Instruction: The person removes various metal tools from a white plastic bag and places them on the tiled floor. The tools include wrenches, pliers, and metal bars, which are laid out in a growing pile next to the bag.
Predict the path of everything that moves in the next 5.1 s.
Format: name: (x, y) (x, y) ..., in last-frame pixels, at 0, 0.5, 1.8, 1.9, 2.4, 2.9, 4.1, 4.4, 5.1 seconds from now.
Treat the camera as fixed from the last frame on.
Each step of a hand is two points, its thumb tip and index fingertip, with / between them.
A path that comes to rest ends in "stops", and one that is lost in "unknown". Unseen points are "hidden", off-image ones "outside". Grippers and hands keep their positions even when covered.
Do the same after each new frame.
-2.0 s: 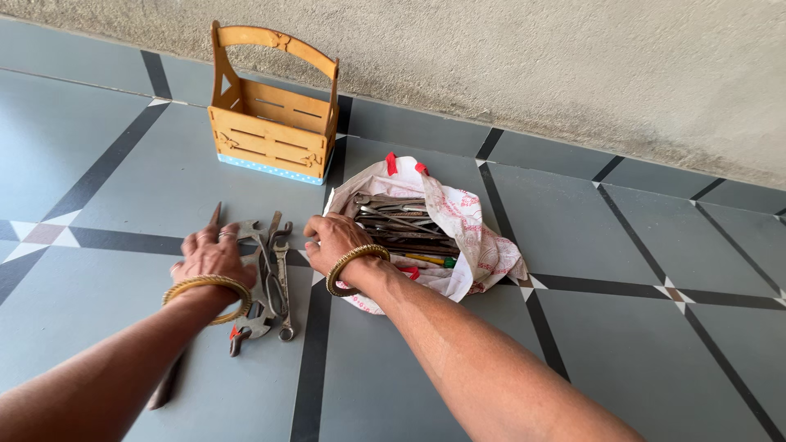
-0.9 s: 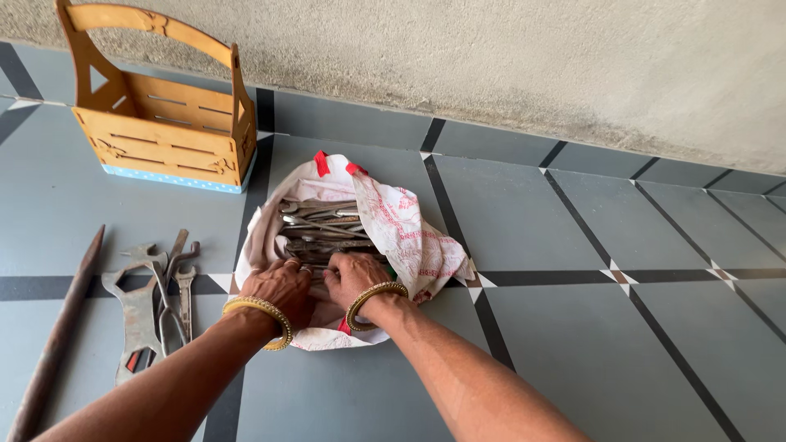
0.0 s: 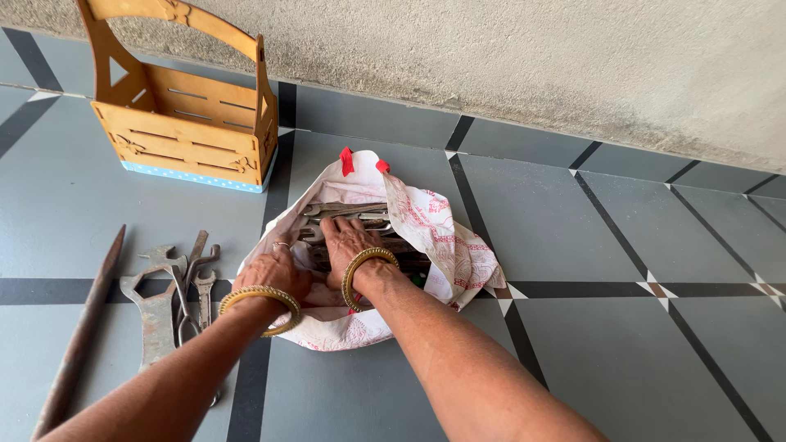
white bag with red print and handles: (366, 252) (369, 250) (367, 252) (367, 253) (370, 271) (370, 271) (370, 271) (371, 264) (372, 257)
short metal chisel: hidden hidden hidden hidden (207, 274) (113, 344) (123, 342) stops
left hand: (306, 267)/(276, 236) (304, 286)/(274, 255) (297, 300)/(288, 253) (293, 296)/(285, 258) (196, 249)/(208, 255) (132, 330)/(123, 345) (239, 285)/(231, 276) (303, 273)/(297, 258) (300, 310)/(303, 250)
right hand: (338, 282)/(325, 223) (329, 279)/(314, 233) (337, 290)/(331, 266) (315, 284)/(319, 261) (174, 222)/(209, 232) (114, 291)/(139, 302) (300, 254)/(298, 253) (352, 288)/(329, 246) (350, 285)/(313, 247)

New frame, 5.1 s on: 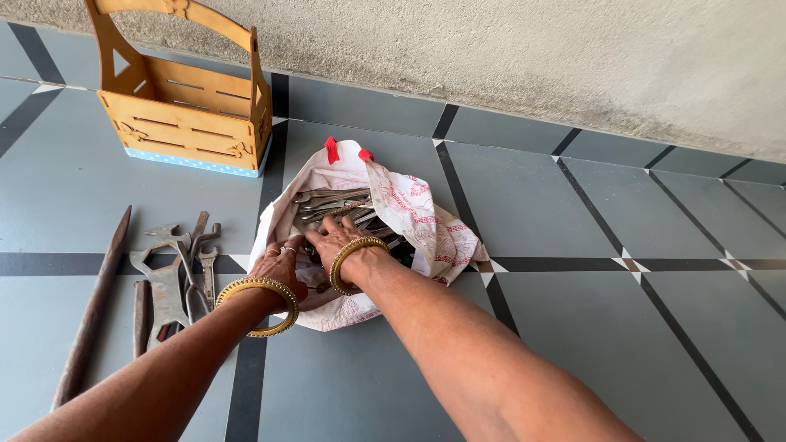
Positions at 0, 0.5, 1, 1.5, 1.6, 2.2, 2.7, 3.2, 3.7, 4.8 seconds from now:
white bag with red print and handles: (362, 237) (365, 239) (364, 250) (238, 317) stops
long rusty saw blade: hidden hidden hidden (249, 232) (201, 194) (156, 167) (80, 122) (101, 291) (91, 335) (63, 340)
large silver combination wrench: hidden hidden hidden hidden hidden hidden (102, 53) (167, 226) (162, 298) (163, 304)
thin looped metal tongs: (192, 285) (192, 285) (192, 285) (192, 285) (192, 285) (192, 285) (192, 285) (192, 285) (192, 285) (206, 321)
left hand: (297, 292)/(299, 236) (295, 293)/(295, 237) (275, 272)/(266, 228) (248, 237)/(205, 176) (241, 234)/(181, 170) (209, 239)/(161, 177) (154, 168)/(87, 130) (164, 259)/(134, 295) (147, 289)/(136, 312) (66, 288)/(87, 323)
right hand: (344, 267)/(308, 232) (335, 267)/(313, 231) (312, 219)/(312, 210) (147, 93)/(154, 81) (119, 73)/(135, 53) (148, 18)/(179, 30) outside (148, 126)/(156, 132) (150, 247)/(160, 254) (159, 282)/(155, 257)

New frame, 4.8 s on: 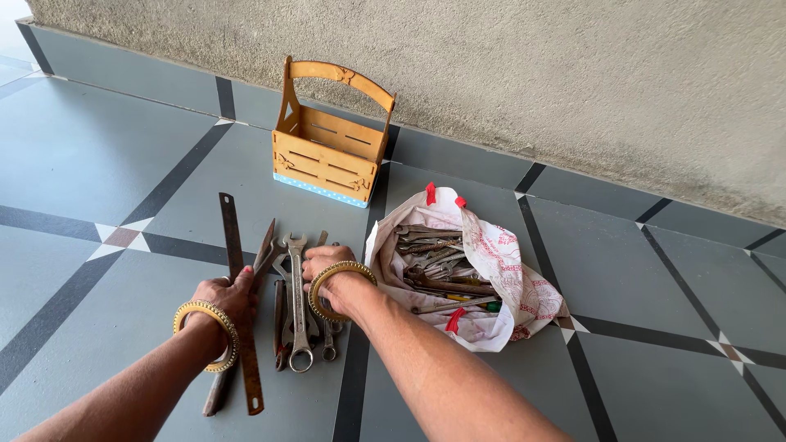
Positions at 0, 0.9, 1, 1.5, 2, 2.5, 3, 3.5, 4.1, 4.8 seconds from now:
white bag with red print and handles: (457, 270) (457, 270) (457, 270) (513, 260) (496, 262) (484, 260) (471, 267) (470, 267) (458, 266) (458, 266)
long rusty saw blade: (241, 303) (245, 328) (265, 299) stops
thin looped metal tongs: (329, 309) (328, 288) (342, 281) stops
slim silver combination wrench: hidden hidden hidden hidden hidden hidden hidden hidden (386, 246) (318, 275)
left hand: (251, 266)/(254, 294) (293, 258)/(281, 252) (307, 252)/(295, 249) (392, 261)/(390, 242) (422, 317)/(433, 306) (418, 333)/(426, 312) (412, 338)/(419, 316) (408, 327)/(417, 315) (353, 282)/(357, 272) (324, 279)/(309, 296)
right hand: (307, 272)/(303, 254) (344, 266)/(330, 254) (354, 260)/(342, 248) (431, 265)/(421, 259) (471, 328)/(459, 323) (446, 293)/(432, 276) (445, 308)/(435, 303) (431, 284)/(438, 280) (373, 191)/(382, 202) (346, 242)/(351, 257)

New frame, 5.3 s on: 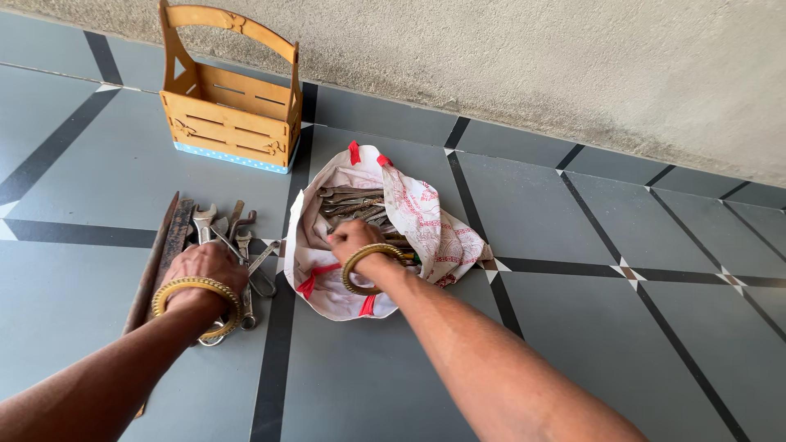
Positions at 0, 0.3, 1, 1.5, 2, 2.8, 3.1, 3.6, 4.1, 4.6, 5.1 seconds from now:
slim silver combination wrench: (249, 270) (232, 285) stops
long rusty ring spanner: hidden hidden hidden hidden hidden (226, 161) (211, 213) (153, 269) (165, 290) (166, 282) (166, 282)
left hand: (235, 270)/(231, 274) (319, 267)/(317, 247) (350, 313)/(364, 281) (340, 314)/(359, 280) (335, 304)/(349, 282) (252, 199)/(235, 215) (232, 213)/(220, 233) (163, 264)/(149, 260) (176, 288)/(169, 282) (246, 247)/(255, 241) (325, 296)/(346, 255)
right hand: (330, 238)/(334, 240) (380, 254)/(375, 255) (365, 257)/(357, 235) (373, 272)/(360, 249) (366, 219)/(341, 208) (213, 52)/(234, 44) (217, 117)/(247, 119) (218, 228)/(233, 232) (223, 245)/(235, 245) (291, 232)/(288, 232) (373, 250)/(366, 245)

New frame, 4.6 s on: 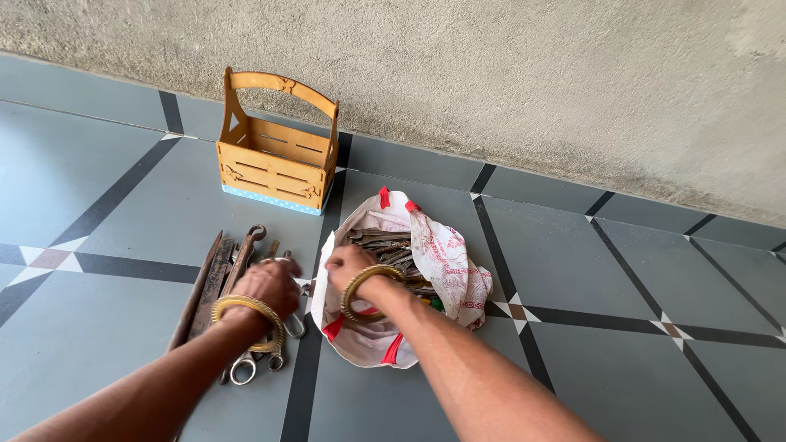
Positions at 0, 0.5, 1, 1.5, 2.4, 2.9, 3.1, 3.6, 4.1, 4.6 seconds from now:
green and yellow screwdriver: (425, 301) hidden hidden hidden (364, 240) (307, 279) (292, 289) (247, 302) (255, 296) (255, 296)
left hand: (290, 281)/(297, 275) (358, 329)/(378, 290) (353, 338)/(373, 309) (351, 341)/(373, 312) (352, 318)/(355, 291) (303, 294)/(298, 295) (294, 300)/(283, 302) (256, 315)/(233, 313) (261, 310)/(233, 273) (325, 290)/(317, 260)
right hand: (329, 268)/(326, 268) (403, 286)/(396, 281) (405, 296)/(395, 278) (400, 288)/(398, 277) (352, 235)/(364, 234) (312, 237)/(308, 248) (294, 254)/(290, 262) (280, 284)/(282, 289) (287, 283)/(290, 285) (357, 268)/(353, 268)

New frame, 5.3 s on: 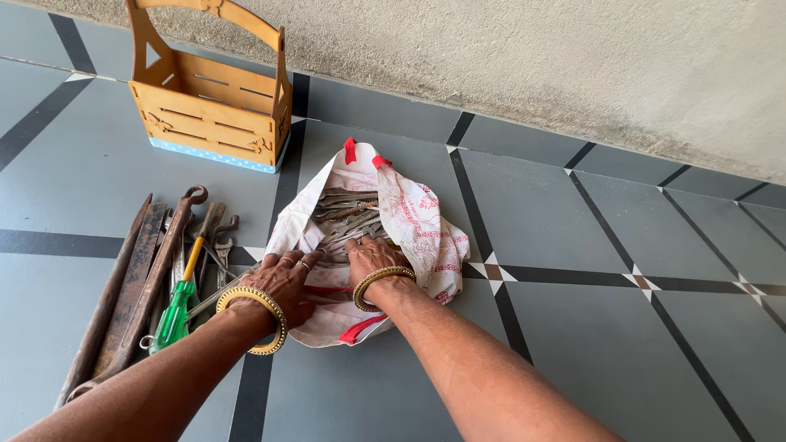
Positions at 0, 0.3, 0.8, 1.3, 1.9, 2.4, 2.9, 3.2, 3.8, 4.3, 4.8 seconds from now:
white bag with red print and handles: (368, 243) (370, 240) (367, 248) (363, 258) (363, 258) (363, 258) (363, 258) (363, 258) (366, 250) (365, 248) (358, 246)
long silver ring spanner: hidden hidden (349, 203) (227, 214) (142, 272) (142, 306) (118, 310) (123, 304) stops
left hand: (309, 308)/(317, 252) (311, 310)/(315, 270) (301, 281)/(294, 251) (192, 250)/(197, 238) (136, 269)/(139, 288) (137, 318)/(124, 296) (152, 312)/(124, 275) (162, 287)/(159, 234) (300, 283)/(324, 240) (306, 261)/(315, 237) (301, 266)/(301, 216)
right hand: (360, 263)/(354, 250) (360, 258)/(356, 244) (342, 202)/(348, 188) (236, 143)/(232, 155) (167, 223)/(160, 231) (176, 264)/(171, 261) (215, 247)/(208, 241) (243, 238)/(233, 238) (338, 215)/(332, 209) (333, 233)/(328, 199) (332, 238)/(332, 195)

